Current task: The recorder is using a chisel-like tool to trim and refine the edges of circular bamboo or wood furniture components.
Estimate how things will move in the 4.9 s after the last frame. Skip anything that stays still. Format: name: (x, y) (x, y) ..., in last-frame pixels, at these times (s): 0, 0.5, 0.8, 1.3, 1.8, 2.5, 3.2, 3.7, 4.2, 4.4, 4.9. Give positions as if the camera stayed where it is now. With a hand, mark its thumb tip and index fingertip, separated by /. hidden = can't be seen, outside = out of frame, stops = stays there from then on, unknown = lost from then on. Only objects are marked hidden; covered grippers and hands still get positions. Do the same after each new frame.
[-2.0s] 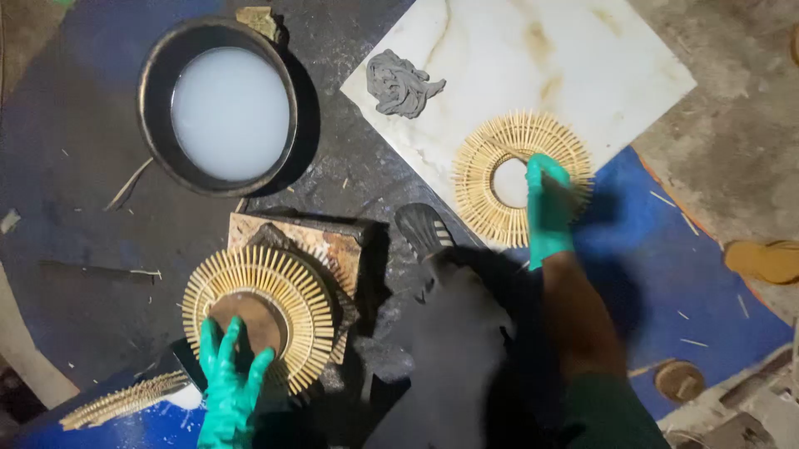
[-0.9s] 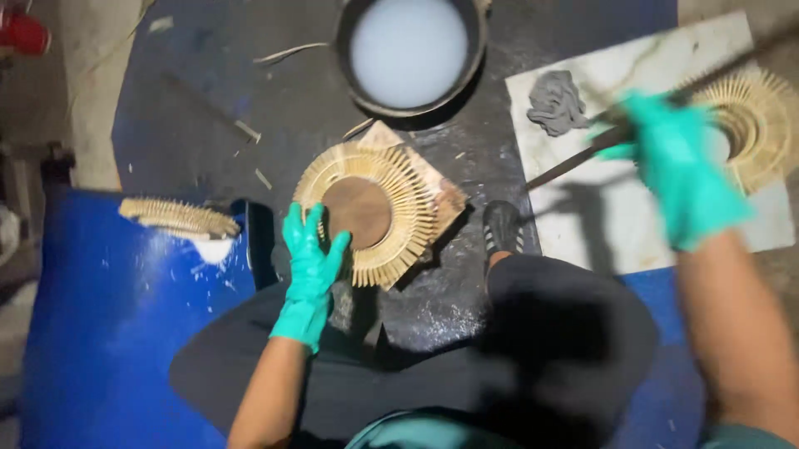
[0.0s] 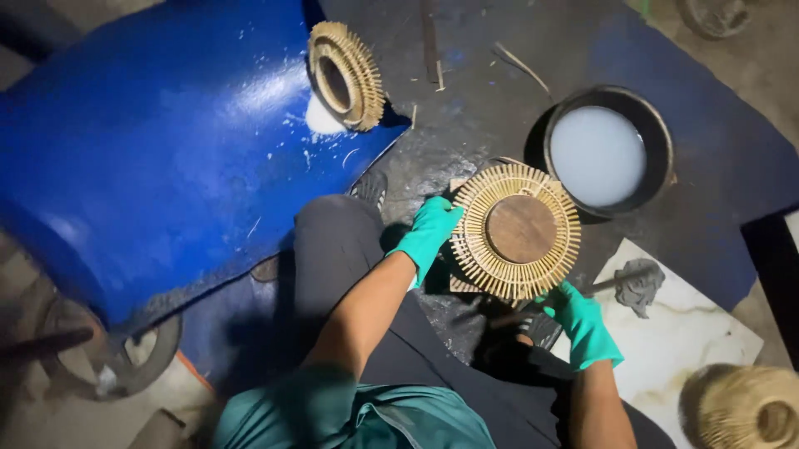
bamboo spoke ring: (516, 231) (539, 237) (608, 276) (600, 268) (517, 229) (537, 231) (540, 227) (537, 229) (543, 229) (540, 230) (530, 233)
round wooden disc: (521, 228) (554, 236) (624, 281) (598, 261) (519, 230) (538, 230) (540, 227) (538, 228) (543, 229) (540, 230) (530, 233)
long dark metal blade: (568, 297) (595, 272) (589, 295) (580, 331) (667, 406) (559, 383) (564, 379) (559, 371) (569, 356) (570, 357) (557, 378)
left hand: (461, 211)/(449, 210) (501, 222)/(498, 215) (614, 320)/(628, 298) (613, 286)/(629, 257) (515, 254)/(541, 212) (531, 267)/(573, 225) (527, 264)/(574, 229) (544, 269)/(571, 229) (542, 270)/(576, 237) (538, 273)/(573, 238) (533, 274)/(567, 224)
right hand: (563, 283)/(551, 279) (587, 259)/(580, 275) (613, 260)/(588, 266) (639, 292)/(616, 284) (700, 382)/(694, 352) (592, 338)/(578, 322) (596, 337)/(591, 321) (586, 332)/(582, 318) (584, 332)/(583, 318) (585, 336)/(588, 322) (577, 340)/(581, 326)

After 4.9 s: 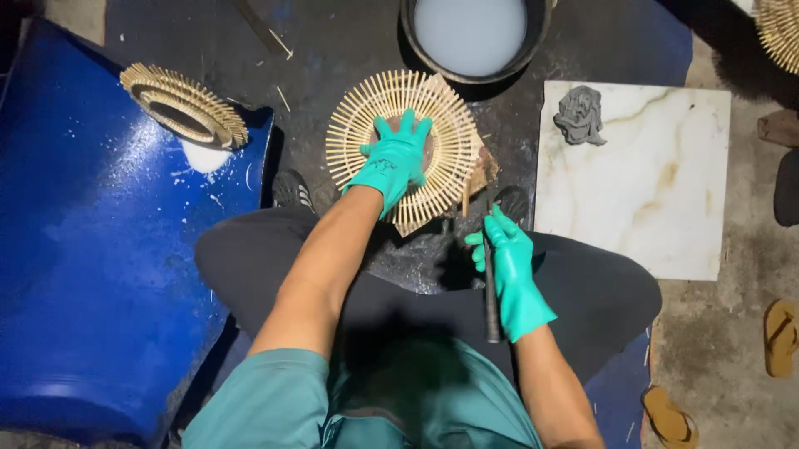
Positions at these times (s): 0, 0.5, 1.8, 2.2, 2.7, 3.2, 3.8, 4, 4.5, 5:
long dark metal blade: (491, 259) (489, 238) (489, 249) (490, 238) (491, 248) (494, 246) (495, 248) (492, 248) (489, 236) (484, 244)

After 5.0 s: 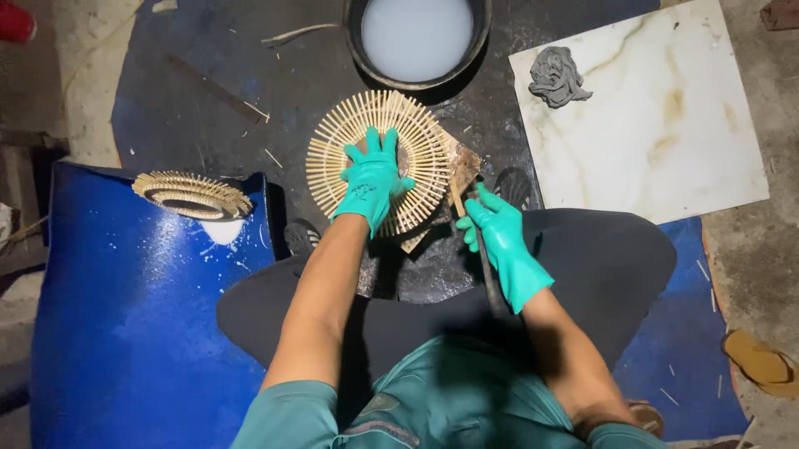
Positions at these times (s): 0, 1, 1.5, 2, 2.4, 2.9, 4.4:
long dark metal blade: (482, 243) (482, 228) (492, 235) stops

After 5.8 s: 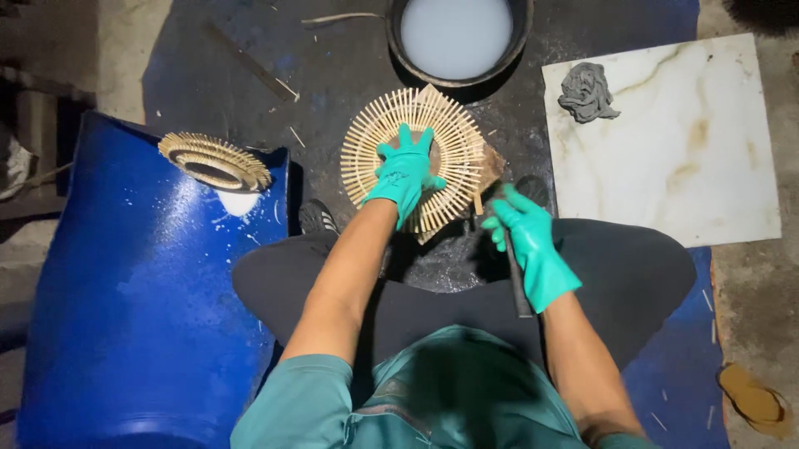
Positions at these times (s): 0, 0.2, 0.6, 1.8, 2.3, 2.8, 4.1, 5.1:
bamboo spoke ring: (412, 160) (412, 156) (412, 154) (408, 158) (412, 155) (411, 157) (417, 147) (389, 152)
round wooden disc: (412, 158) (412, 155) (411, 154) (407, 157) (412, 155) (411, 157) (416, 146) (392, 151)
long dark metal blade: (511, 247) (513, 237) (512, 235) (508, 232) (515, 236) (510, 227) (500, 235) (488, 239)
left hand: (441, 188)/(431, 130) (441, 184)/(433, 127) (436, 191)/(428, 124) (438, 188)/(429, 129) (439, 183)/(428, 126) (436, 190)/(429, 128) (447, 170)/(396, 143) (390, 182)/(367, 132)
right hand: (500, 204)/(502, 189) (499, 203)/(502, 188) (503, 202)/(507, 183) (499, 203)/(500, 187) (498, 201)/(499, 187) (498, 200)/(500, 183) (492, 197)/(493, 186) (474, 188)/(471, 177)

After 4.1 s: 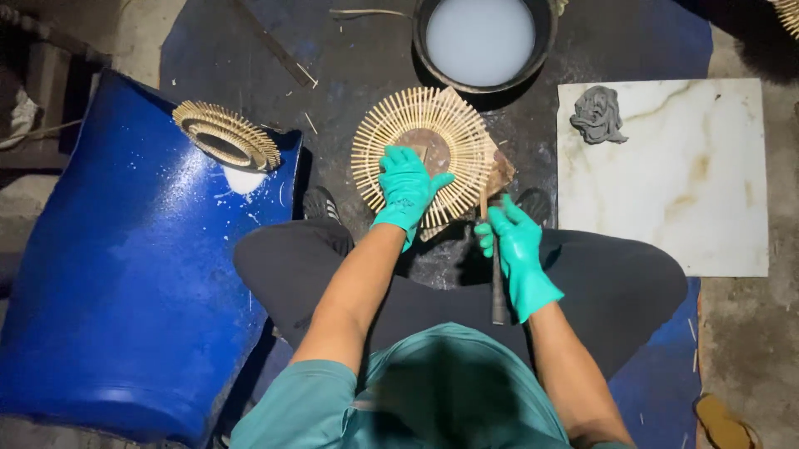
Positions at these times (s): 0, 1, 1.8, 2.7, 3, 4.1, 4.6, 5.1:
bamboo spoke ring: (422, 156) (389, 158) (410, 152) (414, 163) (420, 148) (617, 228) (634, 228) (634, 228)
round wooden disc: (422, 156) (399, 158) (412, 153) (413, 192) stops
long dark metal blade: (497, 249) (485, 252) (492, 235) (466, 130) (460, 119) (592, 220) (601, 151) hidden
left hand: (450, 180)/(401, 150) (393, 188)/(374, 137) (419, 185)/(389, 137) (372, 195)/(374, 185) (371, 196)/(371, 185) unknown
right hand: (492, 211)/(494, 200) (475, 201)/(473, 189) (483, 207)/(490, 190) (430, 139)/(443, 122) (427, 136)/(434, 119) (585, 228)/(589, 232) (583, 96)/(577, 92) outside

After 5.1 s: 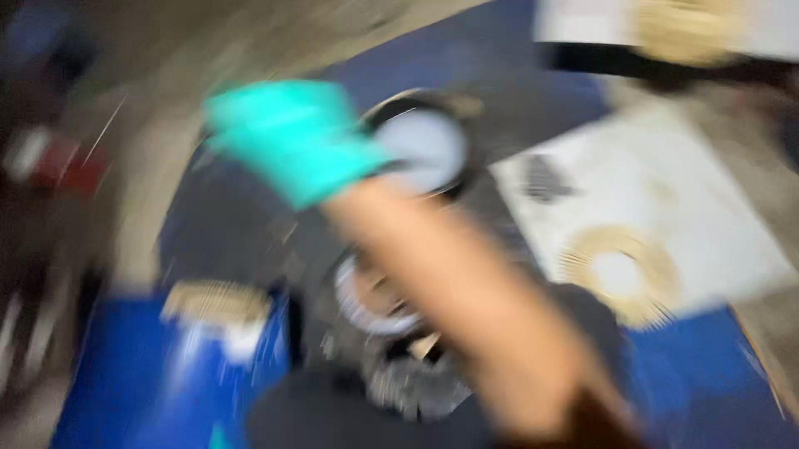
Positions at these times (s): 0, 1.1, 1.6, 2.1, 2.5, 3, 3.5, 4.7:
long dark metal blade: hidden hidden hidden hidden (464, 279) (508, 299) (503, 342) (504, 331)
bamboo spoke ring: (218, 302) (216, 311) (212, 342) (195, 388) (332, 276) (388, 237) (394, 231) (383, 227)
left hand: (203, 370)/(186, 369) (236, 312)/(204, 340) (231, 331)/(202, 360) (203, 442)/(194, 436) (294, 357)/(285, 342) (362, 299)/(346, 280) (362, 289)/(346, 275) (360, 288)/(344, 274)

